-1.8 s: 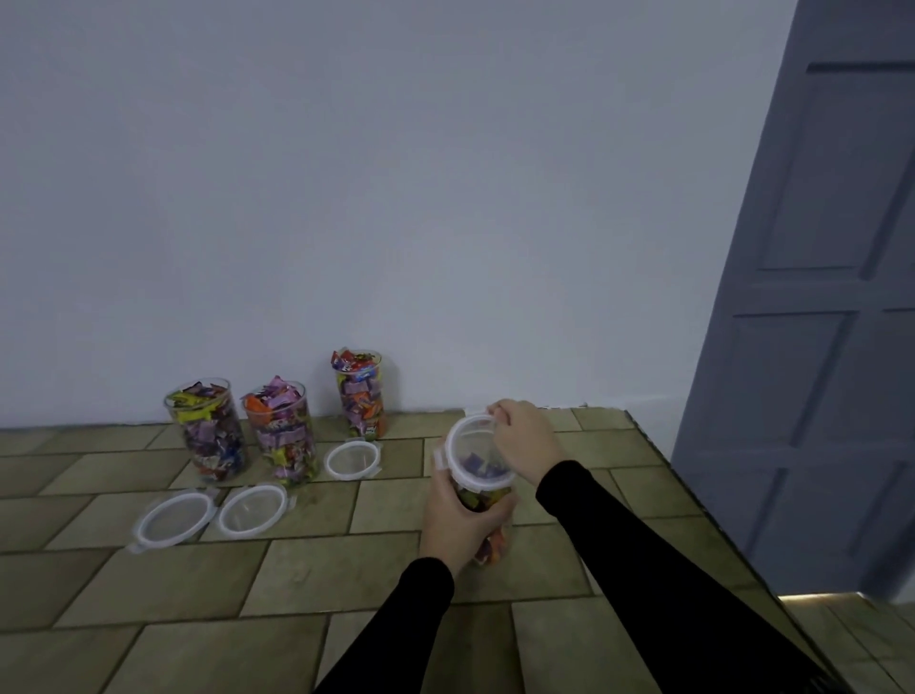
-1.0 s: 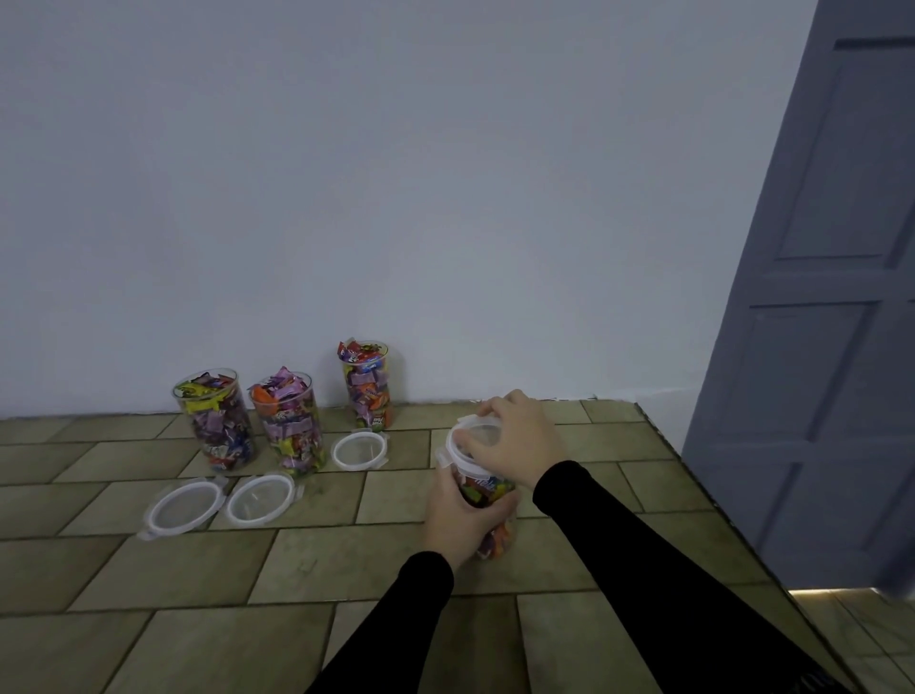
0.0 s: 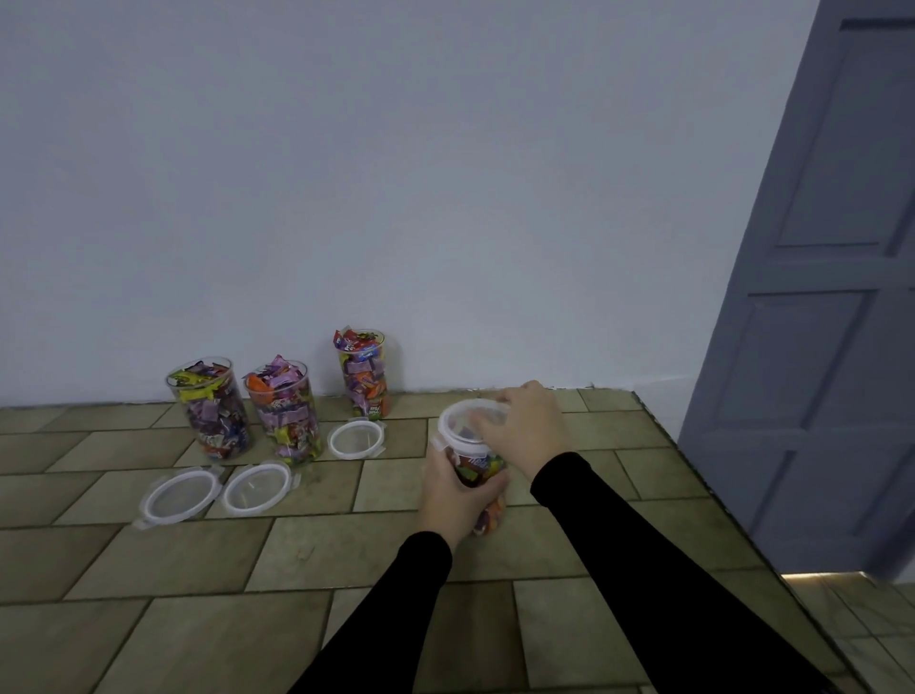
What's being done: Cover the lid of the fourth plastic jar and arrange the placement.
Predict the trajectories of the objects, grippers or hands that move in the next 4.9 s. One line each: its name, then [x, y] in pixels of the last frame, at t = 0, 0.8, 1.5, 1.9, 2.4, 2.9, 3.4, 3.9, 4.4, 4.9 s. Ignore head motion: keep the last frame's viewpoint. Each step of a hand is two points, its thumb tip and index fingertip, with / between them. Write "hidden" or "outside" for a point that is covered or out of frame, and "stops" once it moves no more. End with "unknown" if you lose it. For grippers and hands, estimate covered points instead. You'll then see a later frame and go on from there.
clear plastic candy jar: [479, 482] [479, 484] [500, 466] stops
clear jar of pink and orange candy: [284, 411] [284, 411] [284, 411] [284, 411] [280, 395] [290, 406] [308, 429] [310, 436] stops
round white-rimmed clear lid: [475, 426] [472, 419] [497, 424] stops
round white-rimmed clear lid: [356, 438] [356, 438] [356, 438] [356, 438] [353, 434] [340, 376] [307, 391] [314, 398] [304, 398] [302, 399]
left hand: [513, 477]/[470, 436] [488, 484]/[475, 459] [445, 484]/[440, 453] [309, 439]/[279, 423] [314, 407]/[273, 384] [321, 420]/[282, 390] [341, 443]/[316, 408] [338, 447]/[308, 406] [340, 450]/[311, 404] [339, 450]/[308, 398]
right hand: [473, 411]/[493, 401] [443, 424]/[471, 423] [401, 414]/[419, 400] [361, 439]/[363, 435] [350, 446]/[349, 442] [349, 371]/[354, 363] [311, 349]/[310, 362] [320, 366]/[327, 386] [299, 390]/[297, 392] [293, 385]/[299, 393]

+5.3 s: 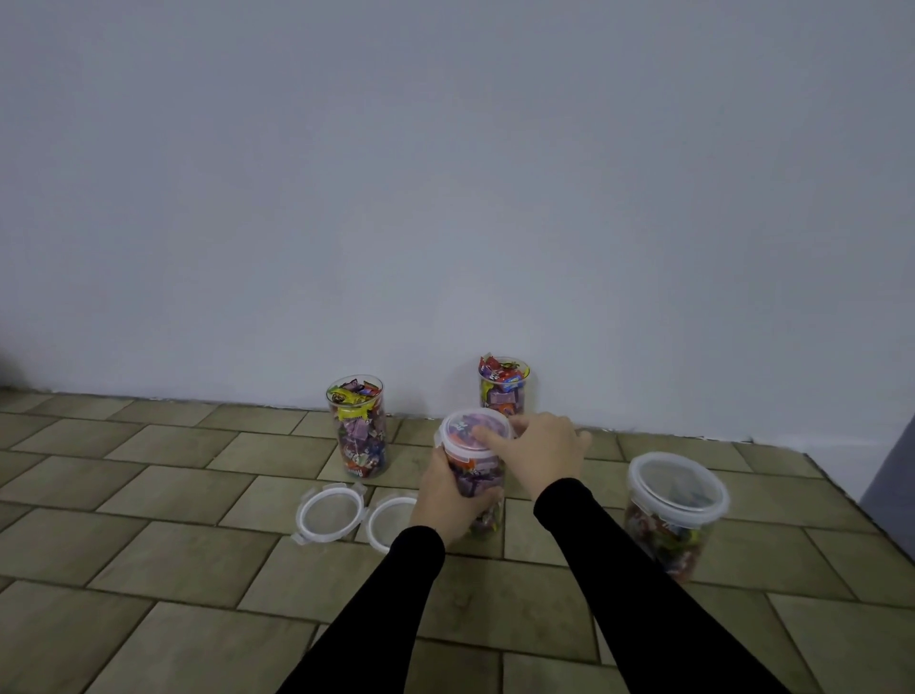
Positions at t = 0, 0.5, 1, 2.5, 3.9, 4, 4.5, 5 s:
clear jar of yellow and purple candy: [359, 428] [359, 428] [359, 428] [359, 428] [386, 456] stops
round white-rimmed clear lid: [330, 514] [330, 514] [330, 514] [365, 509] [386, 415] stops
left hand: [503, 493]/[464, 436] [508, 492]/[466, 436] [508, 492]/[468, 436] [364, 499]/[372, 496] [355, 375]/[366, 404] [372, 376]/[367, 404] [389, 378]/[380, 401] [366, 387]/[358, 415]
right hand: [471, 419]/[507, 433] [478, 414]/[505, 416] [481, 450]/[479, 436] [373, 420]/[387, 404] [356, 455]/[383, 417] stops

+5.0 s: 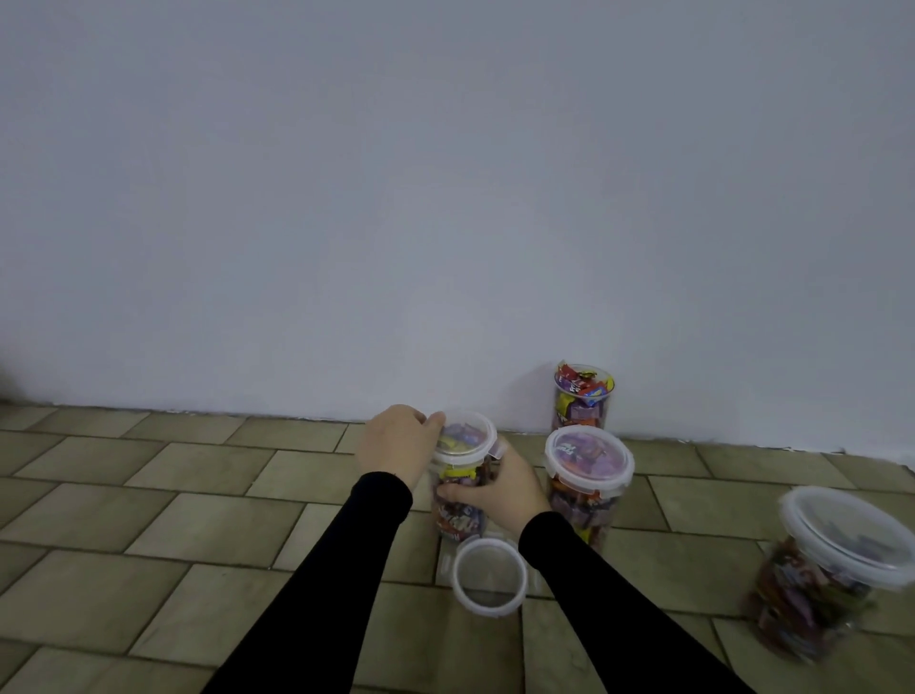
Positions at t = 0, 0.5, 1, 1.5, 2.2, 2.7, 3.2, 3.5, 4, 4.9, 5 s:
clear jar of red and mixed candy: [582, 401] [582, 401] [582, 401] [582, 401] [582, 401] [582, 401] [582, 401] [588, 407] [584, 409] [598, 423] [599, 420]
round white-rimmed clear lid: [489, 577] [489, 577] [489, 577] [489, 577] [489, 577] [496, 578] [503, 467] [551, 387] [582, 382] [593, 397] [594, 395]
left hand: [436, 410]/[425, 442] [450, 424]/[437, 414] [448, 457]/[452, 428] [494, 444]/[466, 439] [461, 465]/[463, 449] [504, 617]/[490, 595] [502, 421]/[491, 434] [532, 342]/[532, 338] [551, 361]/[551, 366] [615, 388]/[613, 365] [615, 386]/[613, 364]
right hand: [439, 492]/[457, 445] [438, 497]/[456, 452] [433, 496]/[456, 444] [453, 494]/[461, 454] [485, 491]/[492, 480] [584, 418]/[580, 415] [592, 413]/[623, 387] [560, 427]/[589, 396] [557, 425]/[580, 401] [572, 431]/[590, 403] [570, 428]/[592, 396]

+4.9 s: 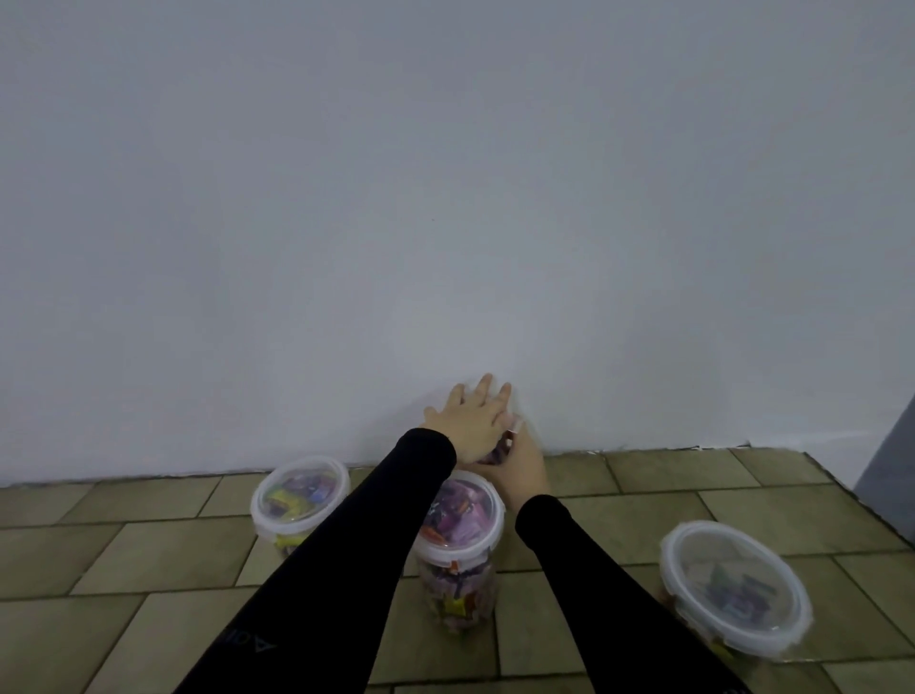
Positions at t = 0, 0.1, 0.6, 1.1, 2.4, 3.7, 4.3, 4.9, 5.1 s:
clear plastic candy jar: [719, 622] [719, 622] [719, 622] [719, 622] [719, 622] [719, 622] [689, 621] [665, 556] [661, 522]
clear jar of pink and orange candy: [459, 565] [459, 565] [459, 565] [459, 565] [454, 558] [432, 448] stops
clear jar of yellow and purple candy: [299, 532] [299, 532] [299, 532] [299, 532] [299, 532] [299, 532] [433, 603] [627, 602] [619, 545]
clear jar of red and mixed candy: [493, 449] [494, 447] [490, 458] [483, 454] [467, 449] [496, 442] stops
round white-rimmed clear lid: [735, 587] [735, 587] [735, 587] [735, 587] [735, 587] [735, 587] [722, 580] [696, 493] [686, 460]
round white-rimmed clear lid: [457, 515] [457, 515] [457, 515] [457, 515] [451, 502] [427, 404] stops
round white-rimmed clear lid: [300, 495] [300, 495] [300, 495] [300, 495] [300, 495] [300, 495] [421, 532] [610, 514] [602, 470]
round white-rimmed clear lid: [483, 422] [484, 421] [488, 425] [484, 426] [467, 430] [498, 398] stops
left hand: [504, 411]/[506, 382] [504, 409]/[506, 381] [510, 420]/[491, 416] [499, 442]/[483, 426] [444, 570]/[460, 474] [404, 453]/[379, 399] [451, 557]/[442, 499] [620, 533]/[625, 473] [604, 481]/[619, 429]
right hand: [463, 464]/[484, 427] [459, 461]/[485, 420] [460, 475]/[483, 434] [460, 469]/[487, 434] [486, 456]/[460, 409] [511, 459]/[514, 432] [664, 601]/[685, 520] [664, 516]/[653, 451] [670, 495]/[653, 425]

